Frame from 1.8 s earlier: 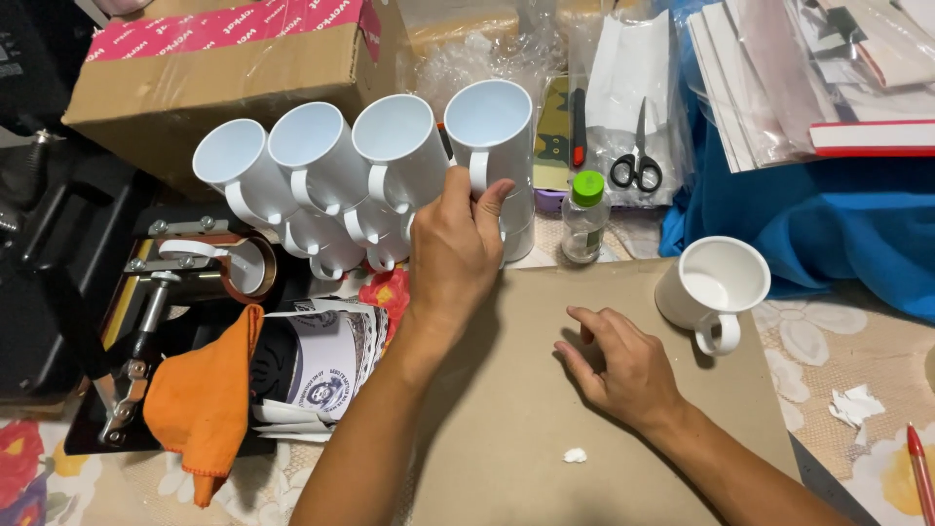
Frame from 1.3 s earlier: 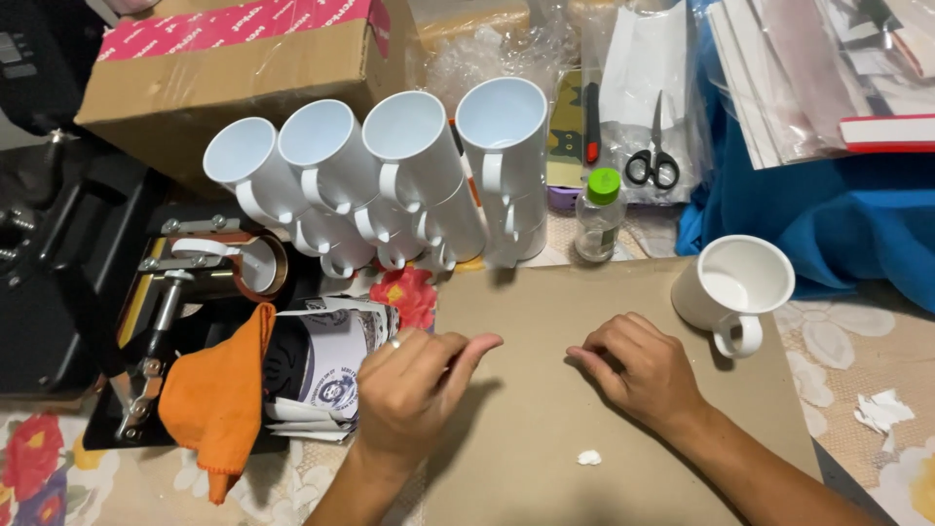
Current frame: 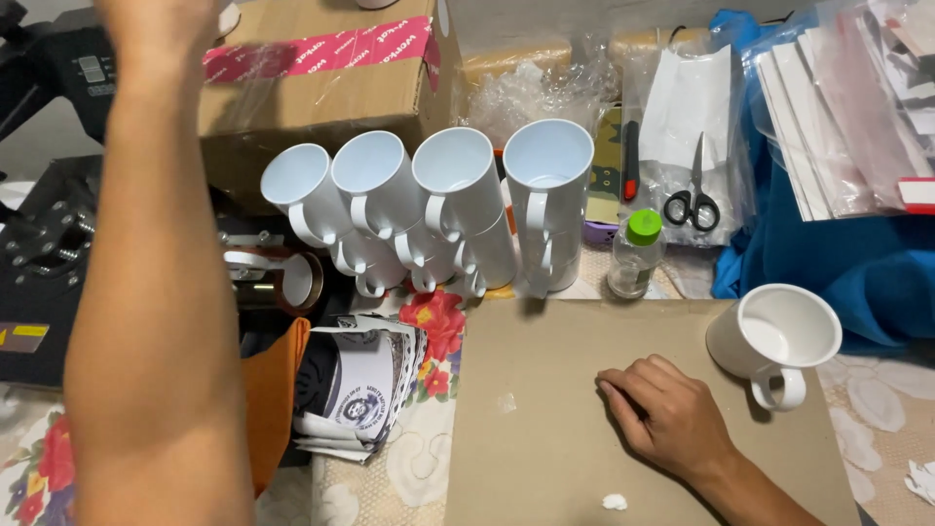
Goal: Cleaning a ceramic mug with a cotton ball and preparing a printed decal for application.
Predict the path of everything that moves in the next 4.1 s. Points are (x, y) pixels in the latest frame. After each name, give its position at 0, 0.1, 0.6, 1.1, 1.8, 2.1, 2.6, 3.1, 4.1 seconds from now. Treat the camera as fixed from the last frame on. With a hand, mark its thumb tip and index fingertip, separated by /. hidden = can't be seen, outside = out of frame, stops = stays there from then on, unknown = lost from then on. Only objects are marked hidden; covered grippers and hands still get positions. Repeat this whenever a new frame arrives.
white ceramic mug: hidden (199, 38) (567, 475) (568, 438) stops
printed cartoon decal strip: hidden hidden (585, 478) (592, 439) (547, 436) stops
right hand: (604, 388)/(600, 381) (603, 389)/(601, 383) outside/(566, 415) outside/(601, 390) (554, 513)/(587, 434) (558, 511)/(586, 426) (560, 509)/(584, 421) (556, 505)/(578, 415) (572, 512)/(599, 420)

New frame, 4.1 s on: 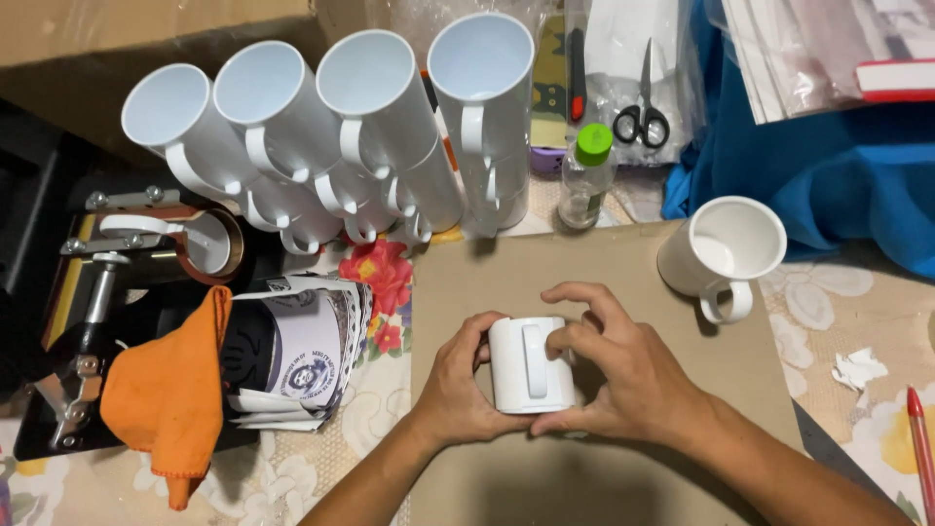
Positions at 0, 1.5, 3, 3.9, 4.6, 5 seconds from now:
white ceramic mug: (530, 364) (533, 367) (531, 383) (530, 394) stops
printed cartoon decal strip: (507, 365) (512, 367) (510, 380) (508, 385) stops
left hand: (545, 418)/(508, 317) (546, 430)/(518, 323) (542, 453)/(533, 332) (524, 468)/(533, 315) (522, 470)/(535, 321) (522, 470)/(539, 328)
right hand: (533, 433)/(555, 343) (573, 364)/(562, 363) (558, 380)/(568, 376) (548, 377)/(556, 373) (563, 391)/(557, 384) (554, 403)/(560, 390)

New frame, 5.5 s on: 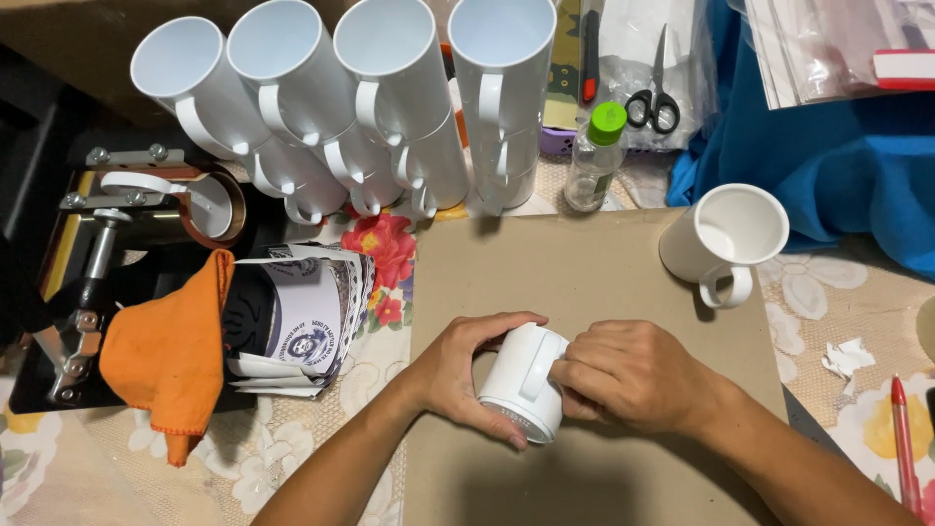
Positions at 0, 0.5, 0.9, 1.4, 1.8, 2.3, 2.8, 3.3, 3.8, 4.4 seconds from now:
white ceramic mug: (524, 381) (523, 383) (523, 380) (521, 379) (520, 374) (520, 359) (502, 338) (487, 325) (478, 329) (472, 362)
printed cartoon decal strip: (507, 370) (505, 372) (505, 369) (548, 378) (549, 375) (550, 364) (579, 328) (567, 288) (618, 283) (648, 333)
white cotton ball: hidden hidden hidden hidden hidden hidden hidden hidden (827, 287) (866, 355)
left hand: (519, 449)/(543, 327) (517, 452)/(544, 345) (516, 448)/(543, 338) (510, 448)/(536, 341) (509, 445)/(533, 335) (511, 427)/(517, 310) (521, 393)/(485, 289) (513, 377)/(459, 288) (493, 377)/(447, 292) (491, 389)/(452, 317)
right hand: (550, 393)/(558, 374) (552, 389)/(559, 376) (562, 388)/(550, 368) (561, 381)/(559, 370) (561, 378)/(561, 372) (572, 376)/(576, 360) (607, 333)/(632, 321) (616, 287)/(634, 268) (741, 282)/(776, 241) (783, 334)/(834, 295)

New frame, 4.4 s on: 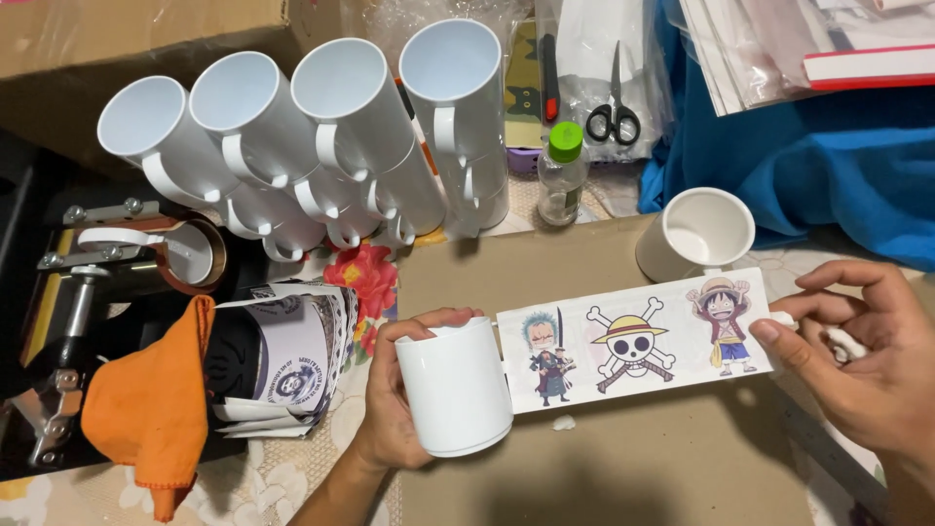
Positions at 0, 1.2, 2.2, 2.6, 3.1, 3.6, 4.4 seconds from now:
white ceramic mug: (454, 387) (426, 386) (499, 384) (505, 402) (489, 404) (492, 407) (479, 382)
printed cartoon decal strip: (633, 340) hidden (644, 340) (650, 360) (577, 369) (565, 384) (622, 347)
left hand: (475, 413)/(431, 344) (415, 324)/(491, 322) (494, 437)/(489, 299) (525, 472)/(480, 337) (477, 327)/(528, 310) (476, 334)/(520, 322) (497, 402)/(494, 319)

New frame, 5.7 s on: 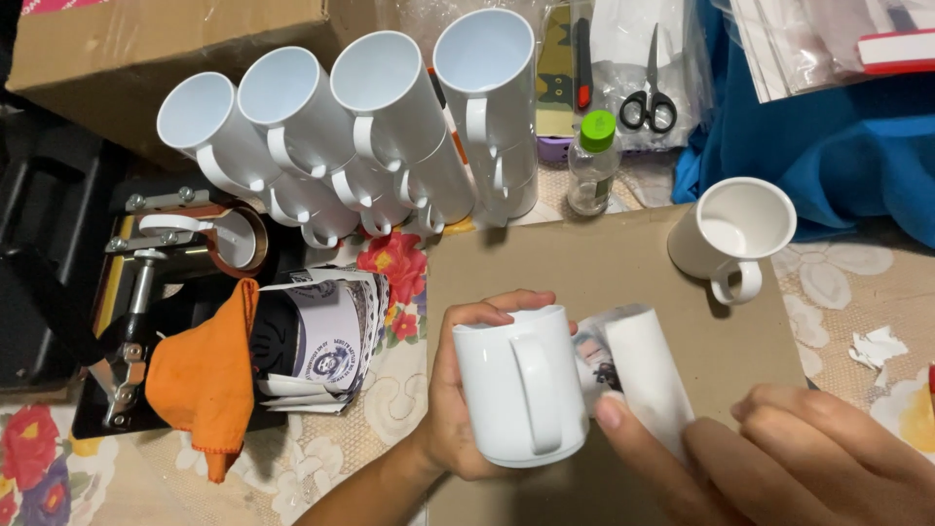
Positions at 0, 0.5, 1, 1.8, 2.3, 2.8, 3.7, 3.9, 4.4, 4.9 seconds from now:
white ceramic mug: (520, 387) (521, 404) (522, 394) (517, 412) (517, 377) (500, 413) (509, 397) (499, 412) (489, 392) (525, 374)
printed cartoon decal strip: (637, 373) (604, 353) (648, 351) (587, 356) (659, 331) (609, 370) (659, 341) (639, 360) (695, 347) (705, 319)
left hand: (528, 418)/(508, 332) (545, 475)/(515, 341) (543, 462)/(516, 333) (540, 484)/(515, 339) (539, 457)/(504, 319) (508, 408)/(494, 333) (531, 441)/(495, 332) (504, 397)/(489, 336) (482, 437)/(472, 295) (523, 470)/(517, 306)
right hand: (692, 438)/(604, 399) (625, 419)/(564, 404) (669, 445)/(597, 417) (614, 444)/(565, 411) (676, 416)/(607, 395) (658, 472)/(598, 411) (693, 443)/(654, 411) (704, 371)/(681, 322) (769, 324)/(781, 287) (670, 375)/(682, 347)

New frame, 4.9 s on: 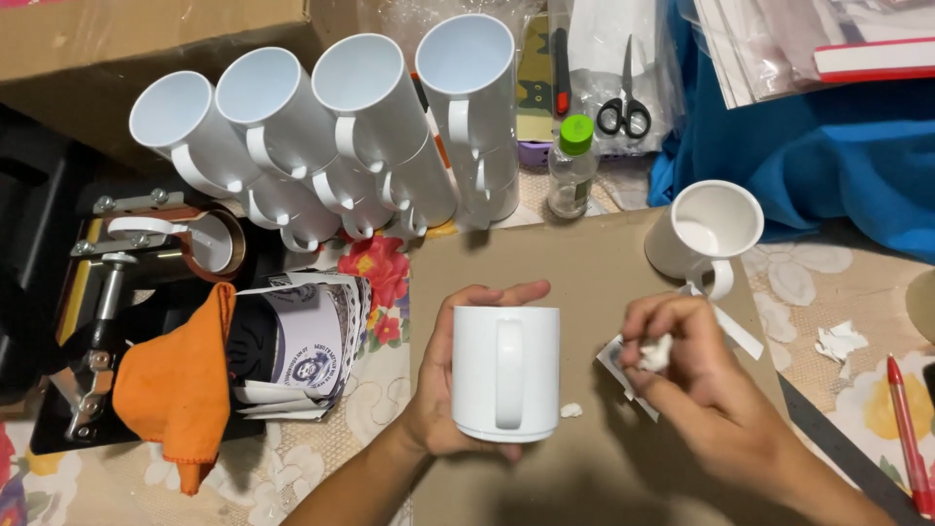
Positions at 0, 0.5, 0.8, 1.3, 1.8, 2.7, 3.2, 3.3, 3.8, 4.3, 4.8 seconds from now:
white ceramic mug: (505, 373) (519, 336) (528, 340) (537, 336) (539, 340) (539, 345) (541, 345) (543, 344) (546, 345) (546, 346) (538, 343)
white cotton ball: (654, 352) (603, 306) (565, 322) (561, 308) (537, 310) hidden hidden hidden hidden hidden (537, 361)
left hand: (504, 468)/(497, 306) (541, 388)/(506, 287) (543, 386)/(508, 304) (554, 390)/(520, 286) (539, 343)/(538, 317) (521, 369)/(511, 359) (539, 368)/(528, 363) (532, 346)/(526, 344) (517, 376)/(518, 367) (509, 365)/(525, 366) (507, 365)/(529, 367)
right hand: (645, 372)/(656, 344) (589, 318)/(612, 296) (558, 337)/(569, 311) (563, 313)/(574, 306) (558, 356)/(543, 318) (511, 396)/(541, 300) (516, 399)/(543, 299) (515, 401)/(542, 301) (513, 397)/(539, 309) (525, 392)/(540, 309) (529, 390)/(542, 302)

